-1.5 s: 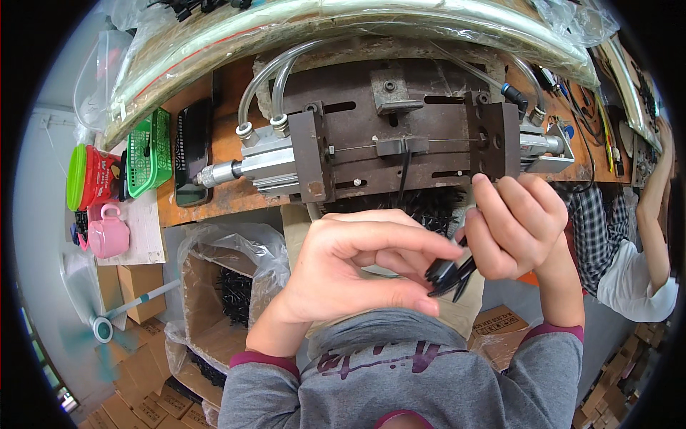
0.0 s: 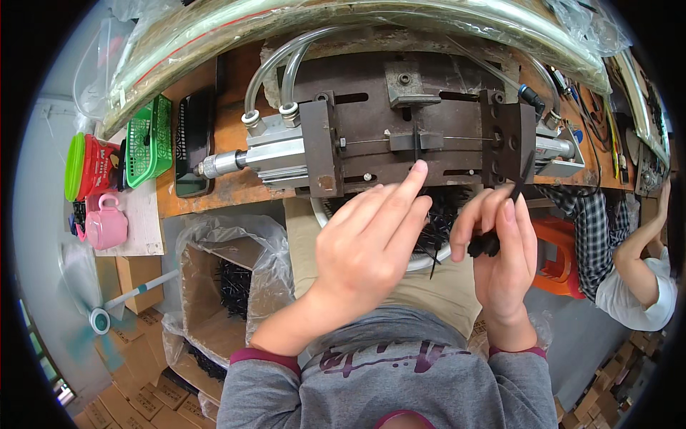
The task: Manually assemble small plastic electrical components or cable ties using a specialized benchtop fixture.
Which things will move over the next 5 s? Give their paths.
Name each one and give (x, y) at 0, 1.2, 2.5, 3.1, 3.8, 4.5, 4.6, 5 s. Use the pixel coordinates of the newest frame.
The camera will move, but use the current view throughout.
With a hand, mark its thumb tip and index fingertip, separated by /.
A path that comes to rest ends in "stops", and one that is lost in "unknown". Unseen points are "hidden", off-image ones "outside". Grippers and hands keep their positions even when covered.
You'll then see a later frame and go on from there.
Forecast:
black plastic stem: hidden (516, 214) (417, 122) (417, 130) hidden hidden hidden hidden
black plastic stem: hidden hidden hidden hidden hidden (414, 129) (414, 123) (417, 146)
black plastic stem: hidden hidden hidden hidden (578, 11) (526, 109) (516, 106) (462, 117)
left hand: (417, 223)/(420, 202) (412, 207)/(418, 182) (419, 203)/(419, 184) (422, 220)/(422, 198) (440, 164)/(443, 92) (418, 208)/(421, 186) (419, 205)/(420, 182) (456, 218)/(459, 185)
right hand: (514, 196)/(486, 220) (534, 202)/(488, 210) unknown

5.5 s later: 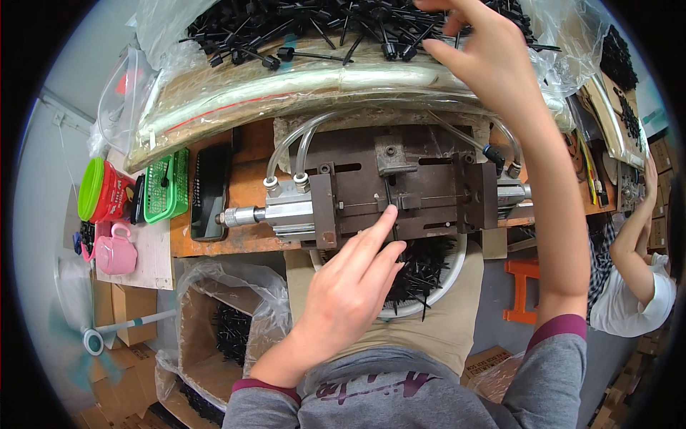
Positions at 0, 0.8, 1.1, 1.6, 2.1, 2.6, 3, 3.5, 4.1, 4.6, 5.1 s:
black plastic stem: (389, 198) (393, 194) (400, 214) (417, 244) hidden hidden hidden hidden hidden hidden hidden
bunch of black plastic stems: hidden hidden hidden (394, 17) outside (507, 154) (509, 205) (476, 224) (517, 246) (451, 301) (501, 285)
black plastic stem: hidden hidden hidden hidden hidden (442, 249) (397, 193) (399, 219) hidden hidden hidden
black plastic stem: hidden hidden hidden hidden hidden hidden hidden hidden (397, 191) (400, 223) hidden
left hand: (392, 266)/(400, 246) (395, 258)/(398, 242) (398, 281)/(403, 263) (404, 305)/(408, 289) (417, 288)/(423, 253) (410, 307)/(429, 281) (398, 257)/(403, 239) (418, 294)/(432, 268) (401, 257)/(402, 237) (434, 318)/(439, 279) (397, 260)/(402, 240)
right hand: (432, 46)/outside (403, 41)/(429, 19) (400, 47)/(391, 25) (407, 31)/(399, 18) outside (485, 164)/(485, 148) (488, 217)/(486, 198) (446, 244)/(439, 239) (474, 234)/(483, 222) (436, 278)/(435, 244) (463, 245)/(478, 234)

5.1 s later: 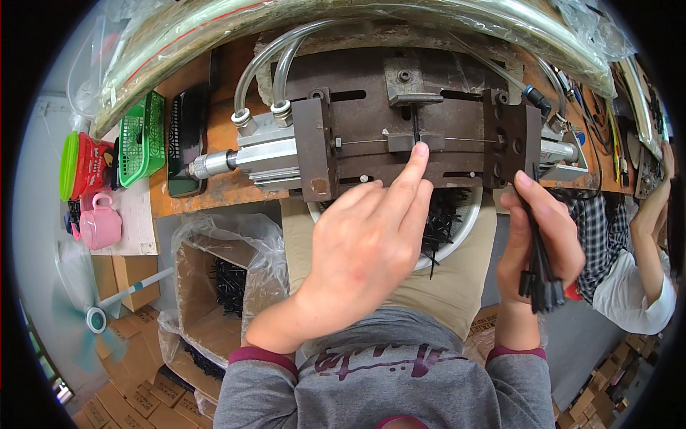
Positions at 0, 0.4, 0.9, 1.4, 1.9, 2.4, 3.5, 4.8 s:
bunch of black plastic stems: (539, 268) (495, 268) (531, 257) (486, 271) hidden hidden hidden hidden
black plastic stem: (416, 129) (416, 164) hidden hidden hidden hidden hidden hidden
black plastic stem: hidden (469, 270) (416, 132) (418, 162) hidden hidden hidden hidden
black plastic stem: hidden hidden hidden (462, 273) (416, 125) (415, 149) hidden hidden
black plastic stem: hidden hidden hidden hidden (523, 250) (456, 169) (415, 154) hidden
left hand: (411, 215)/(419, 191) (460, 294)/(477, 241) (412, 215)/(419, 191) (454, 300)/(472, 255) (412, 211)/(420, 190) (404, 232)/(413, 209) outside (426, 383)/(437, 391)
right hand: (497, 207)/(521, 197) (481, 226)/(497, 201) (505, 202)/(525, 187) (477, 234)/(485, 209) (466, 275)/(523, 201) (447, 215)/(461, 201) (410, 247)/(422, 222) (515, 148)/(529, 134)

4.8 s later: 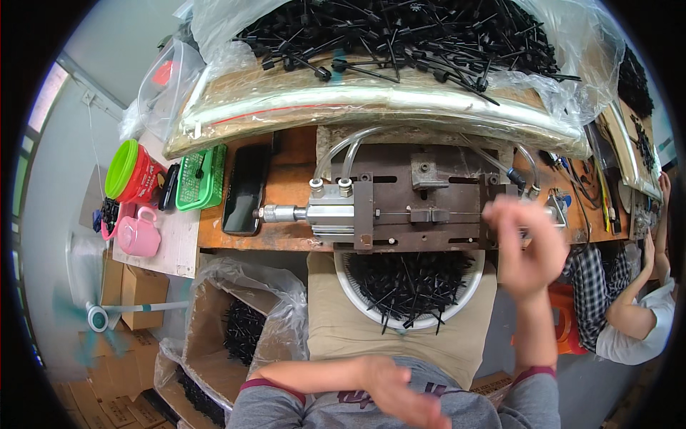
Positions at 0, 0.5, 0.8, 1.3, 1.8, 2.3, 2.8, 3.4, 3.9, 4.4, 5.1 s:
bunch of black plastic stems: hidden hidden (464, 56) (451, 50) (470, 64) (460, 58) (499, 33) (467, 257) (524, 263) (507, 262) (493, 279)
black plastic stem: hidden hidden hidden hidden hidden hidden hidden hidden (428, 206) (426, 205) (420, 303)
left hand: (431, 413)/(441, 413) (423, 347)/(446, 340) (414, 336)/(434, 326) (415, 332)/(436, 318) (415, 327)/(436, 315) (416, 327)/(438, 314) (405, 317)/(425, 298) (434, 270)/(435, 227) (423, 272)/(429, 252) (421, 268)/(426, 248) (440, 344)/(445, 294)
right hand: (495, 214)/(500, 203) (465, 59)/(443, 29) (467, 65)/(463, 43) (459, 67)/(457, 49) (484, 67)/(481, 52) (480, 67)/(474, 57) (483, 52)/(495, 44) (450, 243)/(452, 221) (480, 251)/(481, 238) (468, 270)/(466, 264) (454, 292)/(454, 272)

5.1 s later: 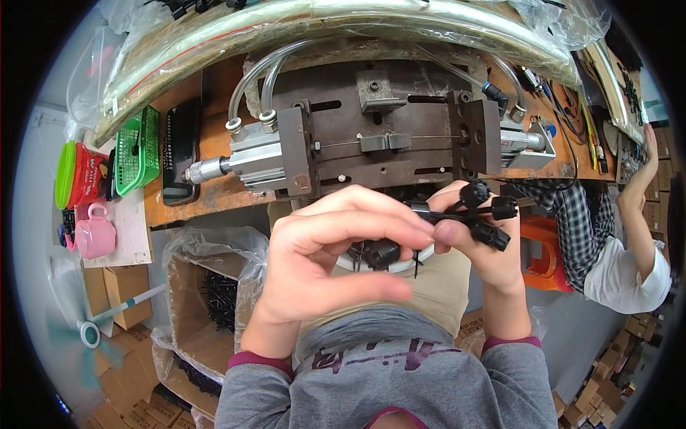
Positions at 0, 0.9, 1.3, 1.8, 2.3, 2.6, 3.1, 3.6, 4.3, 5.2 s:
bunch of black plastic stems: (477, 214) (497, 198) (473, 222) (499, 194) (517, 223) (492, 232) (442, 247) (485, 231) (460, 244) (451, 251)
black plastic stem: (381, 253) (365, 243) (360, 239) hidden hidden hidden hidden hidden hidden hidden
black plastic stem: hidden (386, 125) (387, 152) hidden hidden hidden hidden hidden hidden hidden
black plastic stem: hidden hidden (424, 227) (383, 139) (387, 126) (402, 168) (363, 237) (410, 259) (387, 305) (390, 302)
black plastic stem: hidden hidden hidden hidden hidden hidden hidden (387, 138) (389, 153) hidden
black plastic stem: hidden hidden hidden hidden hidden hidden hidden hidden (441, 247) (388, 152)
left hand: (413, 307)/(415, 238) (391, 200)/(392, 177) (414, 259)/(425, 214) (381, 213)/(385, 192) (383, 202)/(390, 180) (399, 218)/(404, 191) (413, 271)/(417, 215) (387, 217)/(397, 188) (428, 274)/(440, 229) (428, 256)/(436, 216)
right hand: (428, 232)/(426, 206) (464, 208)/(466, 190) (433, 236)/(439, 230) (456, 189)/(453, 179) (461, 201)/(478, 180) (459, 200)/(470, 180) (427, 226)/(419, 189) (451, 191)/(463, 166) (443, 208)/(444, 176) (433, 207)/(445, 185)

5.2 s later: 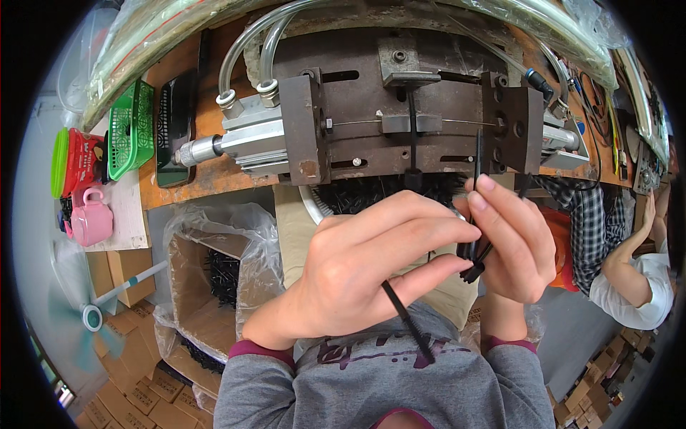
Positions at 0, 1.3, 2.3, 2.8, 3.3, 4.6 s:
black plastic stem: (405, 317) (453, 248) (362, 232) (373, 245) hidden hidden
black plastic stem: (472, 209) (412, 114) hidden hidden hidden hidden
black plastic stem: hidden (507, 183) (412, 127) hidden hidden hidden
left hand: (449, 266)/(466, 225) (398, 218)/(408, 177) (367, 243)/(405, 241) (371, 268)/(397, 256) unknown
right hand: (458, 208)/(477, 188) (469, 217)/(501, 191) (414, 198)/(409, 164) (379, 212)/(360, 206) (453, 226)/(447, 181) outside

